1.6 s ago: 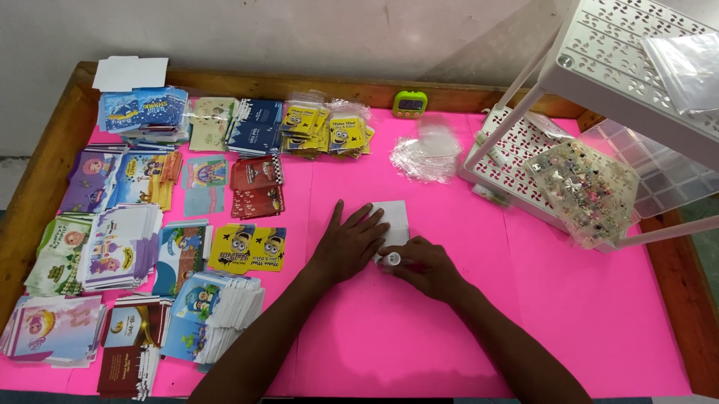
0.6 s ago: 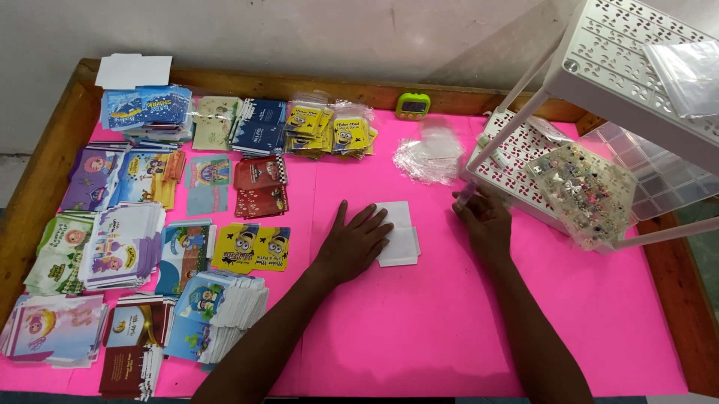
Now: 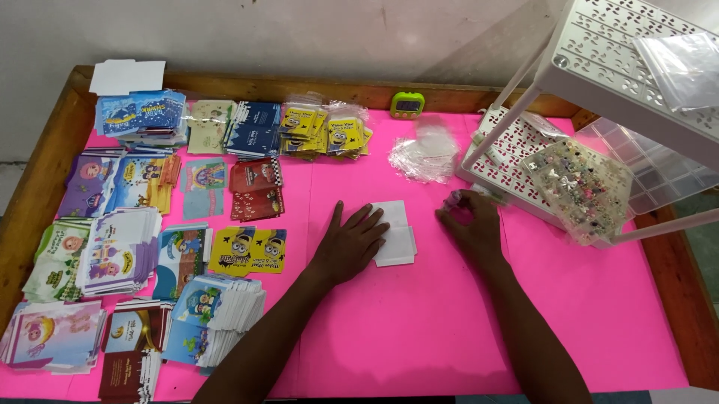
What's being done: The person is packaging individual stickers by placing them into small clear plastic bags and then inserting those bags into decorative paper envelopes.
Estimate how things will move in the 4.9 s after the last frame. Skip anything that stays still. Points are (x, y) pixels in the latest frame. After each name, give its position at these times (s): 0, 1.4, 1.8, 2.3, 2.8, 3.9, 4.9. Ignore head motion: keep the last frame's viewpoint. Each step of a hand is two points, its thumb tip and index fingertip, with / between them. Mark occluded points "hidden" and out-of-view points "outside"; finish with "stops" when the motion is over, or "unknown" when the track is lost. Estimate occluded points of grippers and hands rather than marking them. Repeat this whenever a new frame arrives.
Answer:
yellow Minion paper envelope: (392, 233) (391, 232) (392, 230) (388, 229) (389, 231) (392, 244) (392, 248)
left hand: (382, 240)/(388, 227) (392, 259)/(389, 226) (388, 250)/(389, 226) (391, 248)/(367, 204) (390, 251)/(377, 211) (389, 255)/(392, 230) (392, 259)/(396, 238)
right hand: (434, 211)/(448, 201) (410, 249)/(405, 234) (412, 245)/(406, 236) (405, 250)/(409, 238) (404, 250)/(408, 238) (402, 250)/(399, 228) (401, 254)/(398, 237)

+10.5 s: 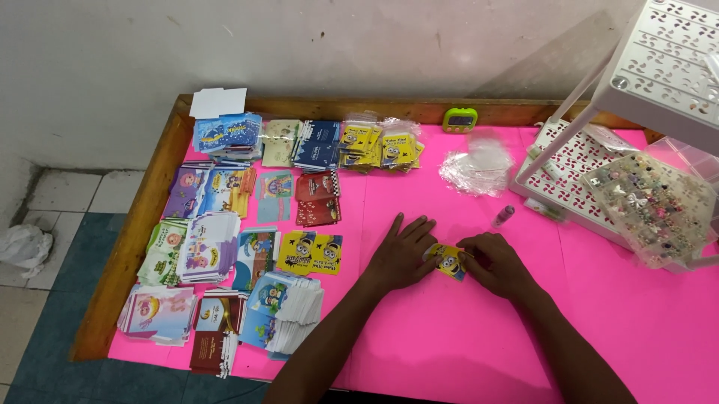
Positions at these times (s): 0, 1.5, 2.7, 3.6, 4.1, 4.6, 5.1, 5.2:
yellow Minion paper envelope: (447, 260) (446, 262) (446, 261) (446, 262) (452, 236) (450, 234) (453, 232) (456, 232)
left hand: (439, 258)/(434, 241) (439, 261)/(433, 245) (439, 259)/(434, 243) (435, 257)/(430, 245) (428, 228)/(427, 217) (468, 173)/(472, 172) (454, 199)/(442, 193) (446, 203)/(440, 199)
right hand: (461, 256)/(459, 248) (459, 258)/(456, 247) (460, 254)/(455, 245) (461, 257)/(458, 249) (468, 247)/(465, 237) stops

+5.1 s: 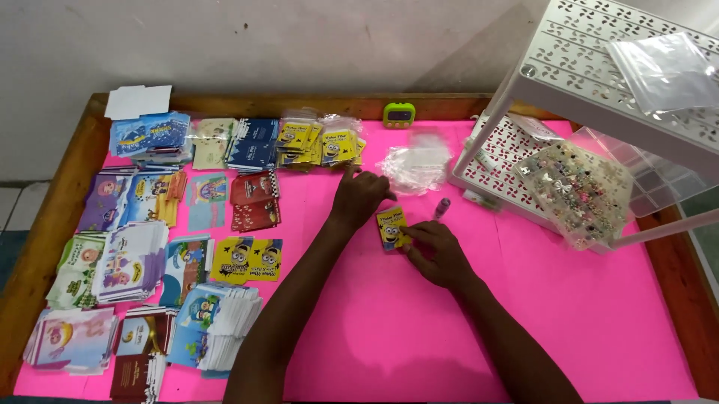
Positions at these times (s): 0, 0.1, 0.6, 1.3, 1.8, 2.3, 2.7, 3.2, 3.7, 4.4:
yellow Minion paper envelope: (392, 228) (394, 228) (399, 226) (423, 209) (398, 225) (390, 235) (403, 229) (437, 204) (419, 216) (422, 221)
small clear plastic bag: hidden (379, 187) (367, 207) (330, 193) (392, 249) (391, 238) (396, 233) (390, 237) (383, 244) (396, 240)
small clear plastic bag: (395, 177) (392, 186) (388, 196) (371, 194) stops
left hand: (395, 195)/(383, 190) (387, 199)/(381, 195) (379, 220)/(360, 217) (330, 192)/(336, 197) (391, 235)/(392, 234) (389, 231)/(391, 229) (391, 232)/(394, 229) (387, 229)/(387, 225) (383, 224)/(387, 222) (387, 234)/(390, 228)
right hand: (406, 243)/(400, 229) (405, 241)/(401, 229) (409, 234)/(405, 226) (437, 223)/(451, 202) (414, 239)/(407, 234) (411, 231)/(411, 238) (419, 226)/(424, 214) (455, 217)/(465, 215) (437, 217)/(444, 207) (437, 221)/(442, 203)

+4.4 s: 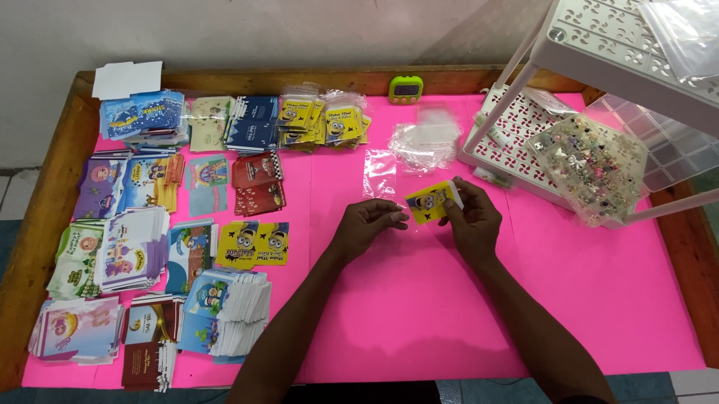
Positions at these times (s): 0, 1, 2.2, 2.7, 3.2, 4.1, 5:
yellow Minion paper envelope: (434, 202) (430, 211) (422, 214) (415, 216) (411, 213) (396, 217) (400, 220)
right hand: (449, 202)/(454, 182) (439, 202)/(442, 192) (429, 204)/(433, 195) (428, 211)/(429, 192) (431, 209)/(432, 201) (417, 216)/(419, 200) (426, 219)/(424, 208)

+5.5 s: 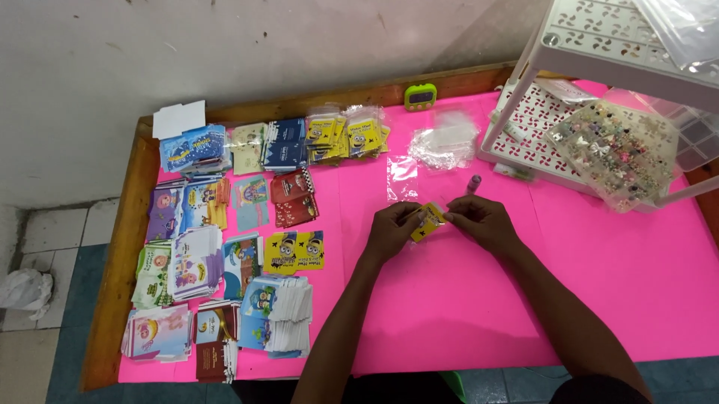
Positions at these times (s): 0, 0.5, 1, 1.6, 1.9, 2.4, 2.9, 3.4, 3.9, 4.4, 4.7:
yellow Minion paper envelope: (426, 222) (427, 223) (426, 222) (429, 221) (428, 221) (428, 224) (429, 227) (385, 172) (366, 128) (372, 130) (375, 136)
small clear plastic bag: (426, 222) (427, 224) (425, 223) (426, 225) (426, 225) (428, 224) (430, 227) (387, 168) (366, 120) (372, 124) (375, 129)
left hand: (424, 215)/(424, 207) (425, 217)/(424, 210) (425, 216)/(424, 209) (423, 218)/(424, 212) (424, 219)/(425, 213) (425, 220)/(426, 213) (425, 221)/(427, 214) (380, 173)/(381, 169) (358, 135)/(349, 121) (377, 138)/(362, 133) (383, 175)/(371, 165)
right hand: (450, 220)/(449, 211) (449, 221)/(448, 214) (448, 220)/(447, 212) (451, 215)/(447, 209) (450, 216)/(447, 207) (448, 221)/(447, 207) (449, 219)/(448, 205) (453, 207)/(454, 191) (451, 209)/(449, 200) (462, 198)/(462, 195) (463, 190)/(466, 180)

